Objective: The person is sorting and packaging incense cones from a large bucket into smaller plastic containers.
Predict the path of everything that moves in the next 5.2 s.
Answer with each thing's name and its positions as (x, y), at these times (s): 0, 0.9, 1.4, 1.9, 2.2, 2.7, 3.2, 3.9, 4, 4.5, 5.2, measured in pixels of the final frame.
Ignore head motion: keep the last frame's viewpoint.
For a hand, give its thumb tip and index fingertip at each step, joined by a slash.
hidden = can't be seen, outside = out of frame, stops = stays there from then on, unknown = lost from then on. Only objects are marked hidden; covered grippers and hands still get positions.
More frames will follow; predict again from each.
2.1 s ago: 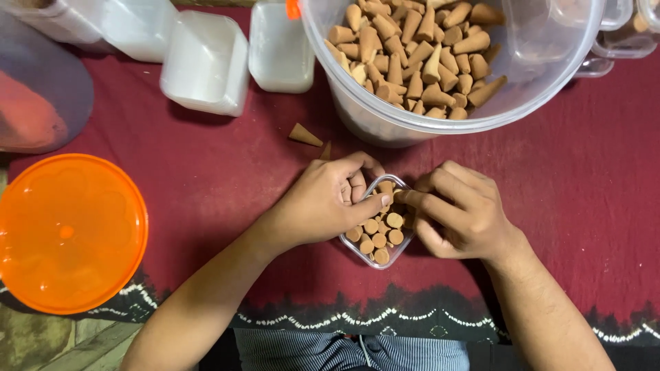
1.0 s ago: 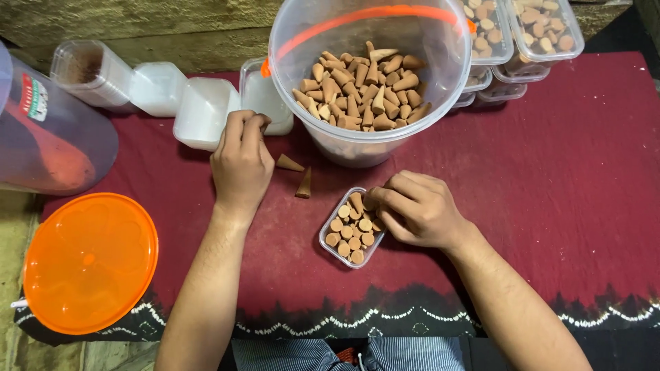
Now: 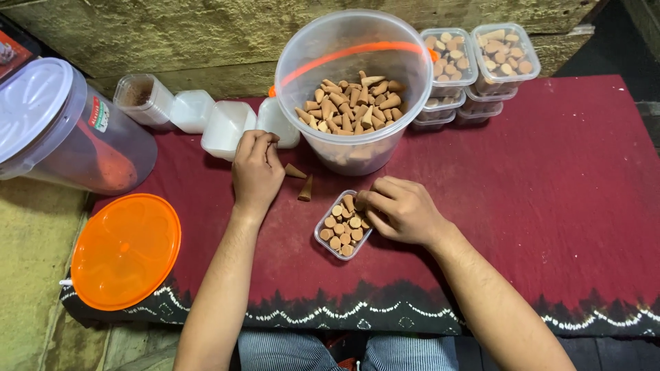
clear rectangular container lid: (277, 122) (329, 219) (346, 222) (351, 214) (351, 214) (352, 214) (353, 223) (338, 214) (338, 211) (336, 211) (330, 216)
left hand: (269, 144)/(278, 143) (311, 255)/(310, 247) (360, 243)/(329, 205) (358, 224)/(331, 191) (360, 223)/(333, 190) (362, 220)/(334, 185) (383, 237)/(340, 187) (354, 258)/(322, 203) (351, 251)/(319, 203) (343, 247)/(317, 206) (324, 233)/(306, 203)
right hand: (367, 204)/(361, 199) (355, 210)/(347, 183) (373, 205)/(355, 188) (363, 198)/(349, 189) (360, 201)/(344, 189) (364, 206)/(347, 193) (367, 206)/(350, 189) (350, 251)/(346, 200) (352, 248)/(347, 200) (348, 248)/(338, 202) (349, 241)/(334, 194)

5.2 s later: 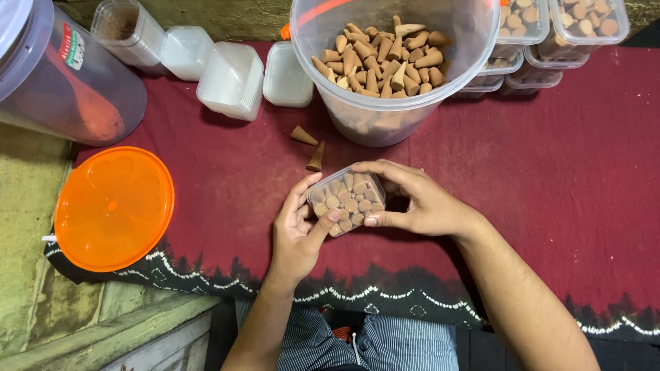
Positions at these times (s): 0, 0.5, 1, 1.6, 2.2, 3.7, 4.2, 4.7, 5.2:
small clear container of incense cones: (346, 201) (358, 200) (359, 214) (349, 219) (342, 214) (607, 67) (596, 62) (599, 58) (616, 53)
clear rectangular container lid: (344, 192) (361, 200) (361, 228) (354, 231) (345, 212) (611, 63) (601, 57) (605, 53) (623, 49)
left hand: (337, 210)/(318, 174) (367, 233)/(329, 179) (344, 234)/(325, 194) (324, 225)/(317, 198) (282, 210)/(308, 194) (513, 96)/(457, 44) (503, 52)/(461, 24) (494, 46)/(474, 24) (502, 43)/(470, 19)
right hand: (365, 222)/(352, 167) (372, 213)/(367, 165) (374, 240)/(360, 174) (363, 229)/(363, 196) (390, 238)/(361, 205) (603, 82)/(644, 82) (585, 83)/(633, 77) (579, 80)/(634, 75) (581, 71)/outside

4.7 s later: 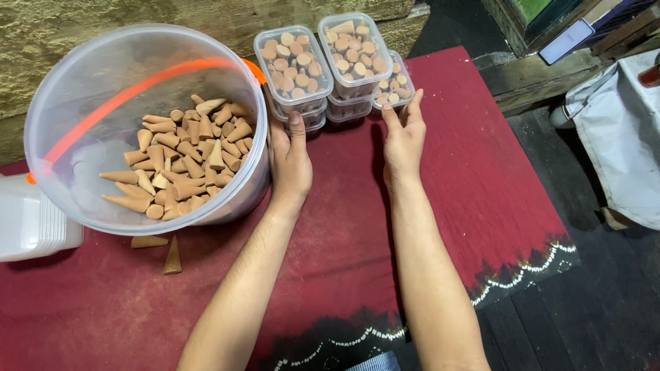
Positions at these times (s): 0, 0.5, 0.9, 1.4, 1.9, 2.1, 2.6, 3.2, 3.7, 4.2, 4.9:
left hand: (294, 107)/(275, 86) (296, 106)/(268, 84) (290, 115)/(265, 84) (292, 113)/(268, 82) (295, 115)/(270, 85) (298, 114)/(270, 83) (335, 131)/(281, 96) (334, 134)/(317, 97) (328, 139)/(310, 101) (305, 234)/(311, 207) (125, 249)/(84, 237)
right hand: (384, 104)/(421, 88) (378, 102)/(432, 74) (351, 113)/(396, 71) (350, 113)/(389, 73) (348, 115)/(383, 73) (344, 116)/(386, 73) (353, 115)/(396, 77) (354, 114)/(383, 78) (365, 113)/(396, 77) (369, 110)/(406, 75) (365, 129)/(405, 101)

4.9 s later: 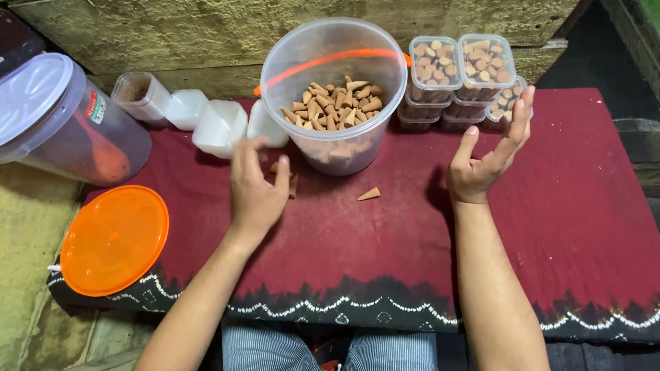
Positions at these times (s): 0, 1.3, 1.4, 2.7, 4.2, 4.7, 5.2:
clear bucket of cones with orange handle: (334, 93) (337, 94) (335, 94) (352, 111) (341, 94) stops
broken incense cone piece: hidden hidden hidden hidden hidden (342, 164) (359, 188)
left hand: (282, 158)/(267, 140) (302, 114)/(251, 79) (304, 114)/(254, 82) (306, 166)/(266, 110) (298, 155)/(266, 104) (298, 154)/(268, 102) (304, 152)/(264, 99)
right hand: (478, 124)/(524, 100) (473, 126)/(490, 104) (474, 126)/(485, 105) (383, 174)/(390, 123) (373, 82)/(370, 81) (350, 180)/(344, 165) (393, 213)/(386, 211)

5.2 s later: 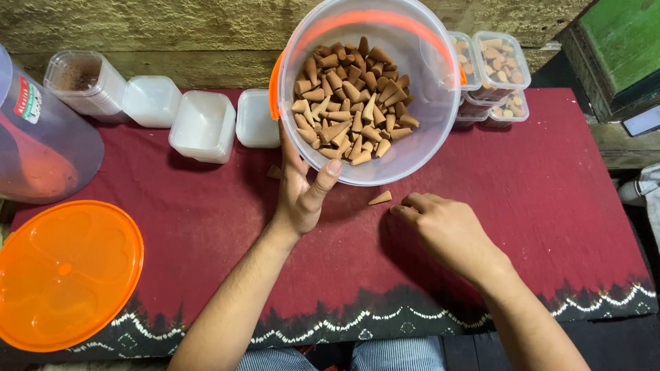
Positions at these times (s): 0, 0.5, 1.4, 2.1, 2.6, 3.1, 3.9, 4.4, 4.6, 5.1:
clear bucket of cones with orange handle: (367, 93) (364, 92) (349, 94) (336, 99) (331, 100) (328, 101) (313, 115) (316, 111) (324, 106) (346, 96)
broken incense cone piece: hidden hidden hidden hidden hidden hidden hidden (435, 161) (354, 249) (339, 252)
left hand: (341, 161)/(281, 95) (334, 163)/(285, 99) (323, 170)/(283, 98) (322, 176)/(274, 105) (322, 176)/(274, 105) (317, 177)/(271, 102) (314, 184)/(272, 100) (313, 178)/(273, 99) (315, 176)/(274, 99) (321, 168)/(280, 99)
right hand: (414, 218)/(406, 216) (414, 230)/(395, 215) (391, 123)/(400, 120) (417, 227)/(397, 225) (405, 228)/(400, 203) (381, 147)/(368, 82) (407, 134)/(403, 113) (438, 180)/(433, 178) (361, 267)/(347, 256) (352, 265)/(341, 255)

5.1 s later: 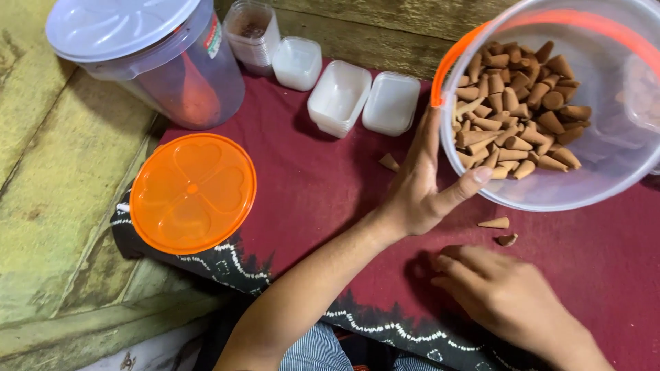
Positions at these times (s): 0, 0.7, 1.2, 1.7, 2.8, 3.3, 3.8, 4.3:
clear bucket of cones with orange handle: (547, 103) (547, 102) (539, 103) (539, 102) (547, 103) (436, 160) (398, 173) (402, 171)
left hand: (483, 173)/(451, 89) (506, 136)/(527, 118) (508, 87)/(514, 93) (522, 101)/(529, 102) (386, 234)/(395, 223) (391, 272)/(397, 262) (380, 333)/(393, 319) (390, 227)/(402, 212)
right hand: (451, 281)/(441, 267) (622, 139)/outside (618, 137)/outside (625, 132)/(631, 68) (626, 146)/outside (527, 197)/(590, 136) (478, 205)/(508, 147) (472, 198)/(511, 145)

